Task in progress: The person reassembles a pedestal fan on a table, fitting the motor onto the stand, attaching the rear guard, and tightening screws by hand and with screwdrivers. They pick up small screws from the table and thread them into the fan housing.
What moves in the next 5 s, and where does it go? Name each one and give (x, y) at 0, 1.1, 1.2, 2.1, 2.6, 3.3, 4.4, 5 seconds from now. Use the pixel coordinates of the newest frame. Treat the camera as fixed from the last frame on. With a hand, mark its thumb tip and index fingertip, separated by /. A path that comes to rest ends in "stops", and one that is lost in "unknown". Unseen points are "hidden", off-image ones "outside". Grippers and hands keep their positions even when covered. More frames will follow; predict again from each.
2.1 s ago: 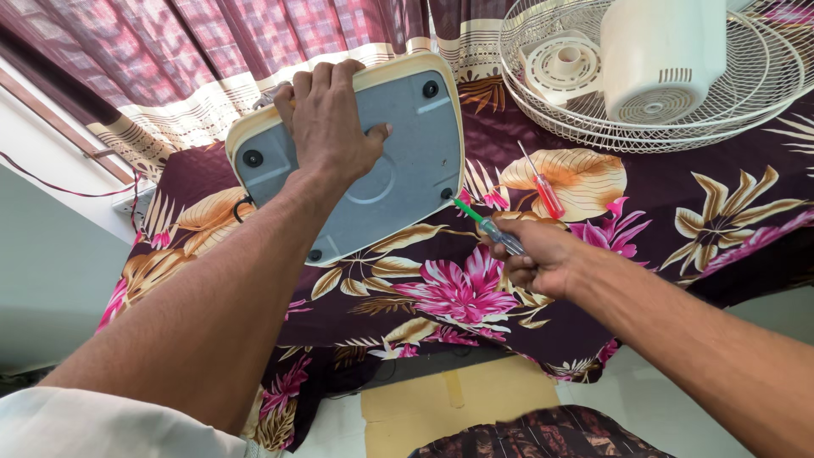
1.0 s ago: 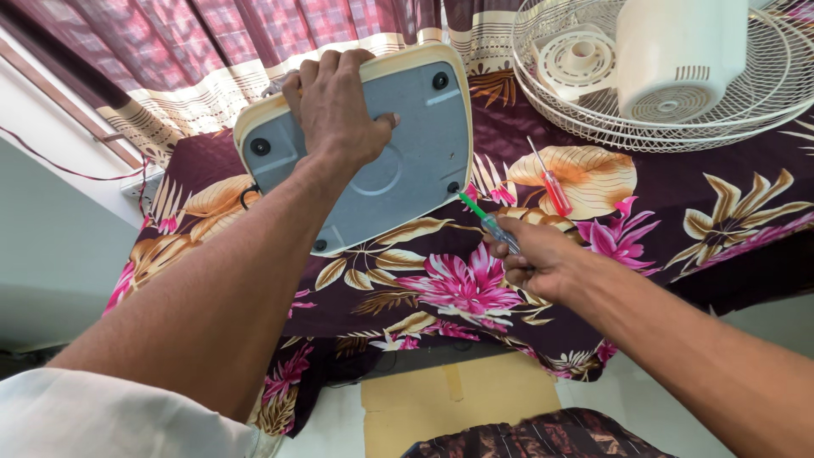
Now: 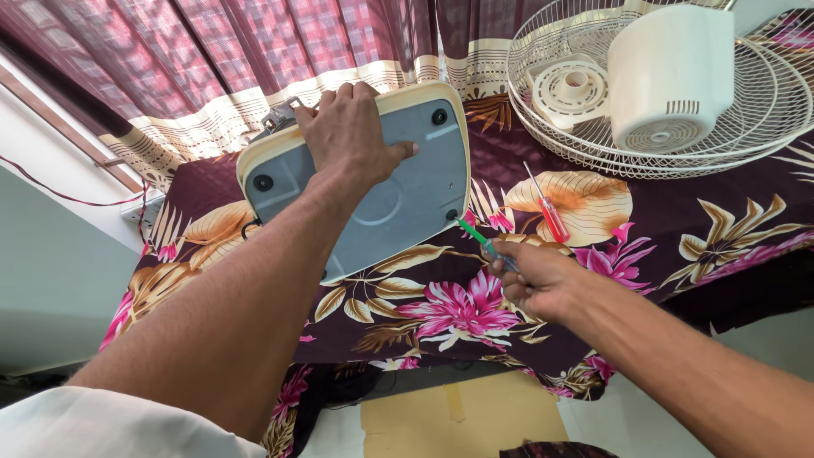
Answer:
cream fan stand with motor: (369, 191) (372, 188) (372, 187) (351, 182) (351, 182) (351, 182) (351, 182) (364, 187)
green screwdriver with clear handle: (488, 247) (488, 247) (488, 246) (510, 226) (534, 207) (534, 207) (539, 223) (539, 223)
left hand: (419, 154)/(367, 108) (414, 154)/(368, 108) (413, 154)/(370, 109) (455, 173)/(457, 147) (537, 224)/(518, 208) (539, 242)/(523, 222) (484, 205)/(474, 193) (307, 121)/(301, 109)
right hand: (492, 243)/(495, 253) (493, 245)/(493, 252) (492, 244)/(491, 251) (515, 226)/(514, 237) (541, 197)/(537, 207) (534, 227)/(532, 217) (515, 169)/(511, 174) (397, 148)/(393, 95)

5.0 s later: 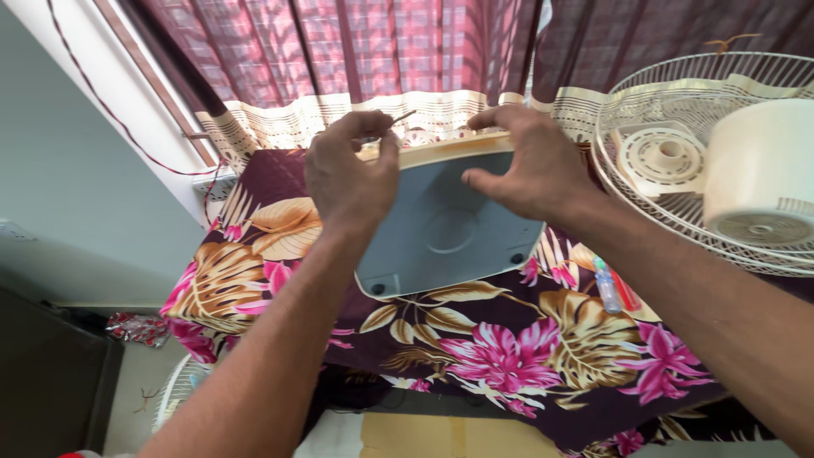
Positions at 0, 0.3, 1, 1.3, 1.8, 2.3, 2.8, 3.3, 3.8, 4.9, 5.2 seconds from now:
cream fan stand with motor: (439, 214) (436, 216) (433, 221) (434, 222) (436, 223) (434, 229) (433, 228) (434, 227) (422, 210) (397, 186) (395, 189)
left hand: (391, 136)/(387, 124) (377, 149)/(371, 161) (377, 158)/(393, 175) (377, 158)/(392, 172) (354, 161)/(342, 183) (394, 169)/(405, 182) (396, 173)/(412, 189) (392, 175)/(407, 195) (393, 144)/(394, 157) (396, 143)/(354, 128) (394, 144)/(352, 128)
right hand: (469, 178)/(476, 127) (450, 208)/(449, 132) (447, 216)/(449, 147) (448, 215)/(450, 146) (448, 220)/(448, 150) (446, 224)/(445, 155) (446, 228)/(446, 160) (452, 231)/(451, 165) (473, 229)/(473, 170) (475, 255)/(472, 228) (471, 253)/(471, 228)

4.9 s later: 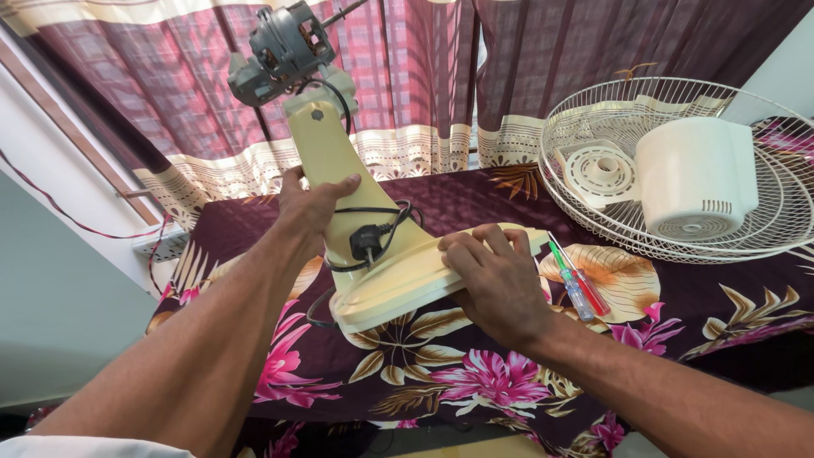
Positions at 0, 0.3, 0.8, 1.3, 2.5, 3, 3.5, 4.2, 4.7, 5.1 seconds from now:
cream fan stand with motor: (369, 226) (367, 229) (380, 238) (388, 239) (388, 261) (388, 216) (407, 213) stops
left hand: (357, 181)/(311, 170) (355, 183)/(309, 171) (367, 193)/(318, 176) (381, 221)/(330, 188) (382, 198)/(334, 198) (385, 164)/(348, 122) (409, 163)/(398, 118) (406, 166)/(385, 129) (349, 16)/(392, 37) (340, 8)/(336, 19)
right hand: (452, 283)/(447, 258) (448, 283)/(446, 258) (430, 212)/(447, 209) (380, 99)/(409, 73) (370, 132)/(371, 88) (377, 117)/(401, 74) (382, 122)/(422, 82) (390, 133)/(414, 102) outside/(399, 23) outside/(386, 32)

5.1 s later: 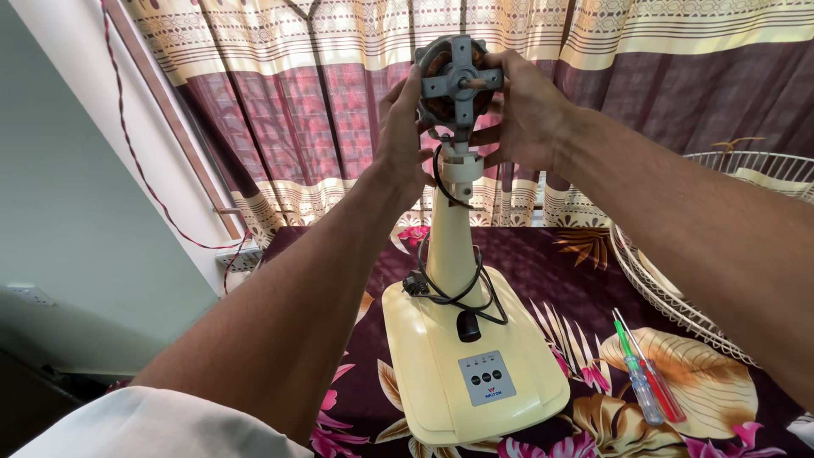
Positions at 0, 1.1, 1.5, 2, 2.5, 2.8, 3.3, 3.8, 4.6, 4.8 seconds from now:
black power cord: (453, 295) (453, 295) (453, 295) (453, 295) (453, 295) (453, 295) (453, 270) (452, 270) (458, 280) (460, 282)
left hand: (417, 70)/(415, 78) (416, 93)/(432, 101) (413, 87)/(435, 86) (387, 114)/(426, 128) (406, 106)/(474, 138) (425, 108)/(479, 134) (456, 196)/(448, 188) (456, 198)/(450, 197) (426, 212)/(417, 222) (438, 249)/(405, 200)
right hand: (488, 59)/(456, 91) (475, 75)/(451, 90) (473, 75)/(449, 89) (512, 83)/(465, 123) (503, 84)/(444, 119) (520, 86)/(467, 118) (480, 204)/(488, 197) (486, 204)/(489, 189) (473, 189)/(465, 191) (480, 238)/(464, 211)

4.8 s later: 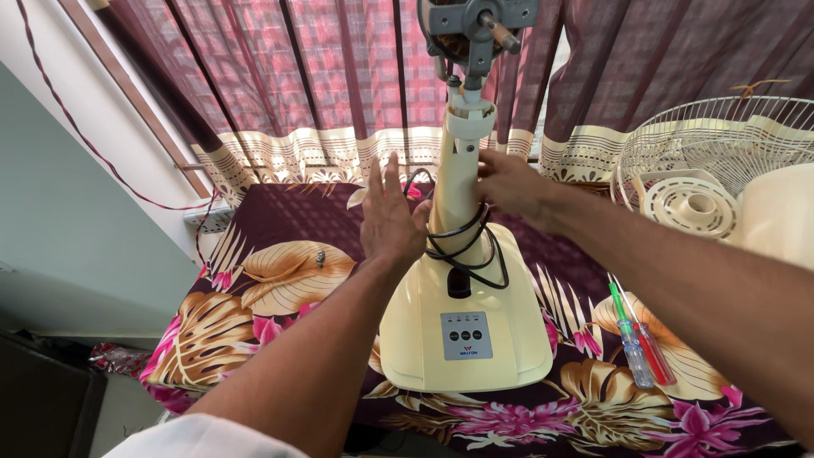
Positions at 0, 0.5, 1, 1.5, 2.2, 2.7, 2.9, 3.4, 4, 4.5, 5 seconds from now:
left hand: (428, 206)/(391, 153) (435, 246)/(399, 210) (442, 225)/(404, 184) outside/(414, 53) (448, 25)/(447, 50) (449, 25)/(449, 48) (446, 19)/(439, 49) (419, 82)/(419, 106) (528, 134)/(545, 143) (548, 140)/(560, 153) (583, 138)/(588, 160)
right hand: (472, 194)/(455, 164) (459, 247)/(468, 191) (467, 224)/(473, 184) outside/(509, 14) (492, 14)/(464, 18) (492, 12)/(471, 22) (492, 9)/(474, 25) (528, 63)/(514, 87) (598, 116)/(582, 127) (658, 124)/(639, 140) (697, 135)/(664, 164)

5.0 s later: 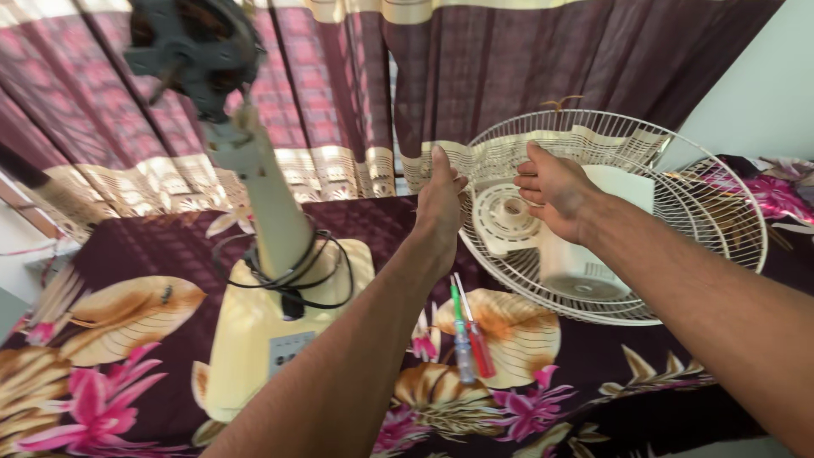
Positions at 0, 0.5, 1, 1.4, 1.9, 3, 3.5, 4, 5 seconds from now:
white round motor plate with handle: (507, 214) (507, 214) (507, 214) (507, 212) (504, 179) (396, 156) (346, 146) (299, 132) (165, 79)
white plastic motor cover: (595, 235) (602, 248) (616, 251) stops
left hand: (437, 152)/(456, 172) (443, 163)/(466, 191) (440, 171)/(464, 194) (441, 168)/(465, 190) (446, 135)/(466, 149) (381, 166)/(370, 143) (337, 155)/(327, 125) (318, 159)/(307, 112) (220, 81)/(215, 52)
right hand: (532, 145)/(520, 171) (527, 139)/(520, 175) (525, 153)/(510, 190) (520, 151)/(504, 187) (493, 187)/(493, 163) (437, 163)/(448, 134) (445, 138)/(436, 140) (432, 116)/(418, 114) (360, 52)/(359, 53)

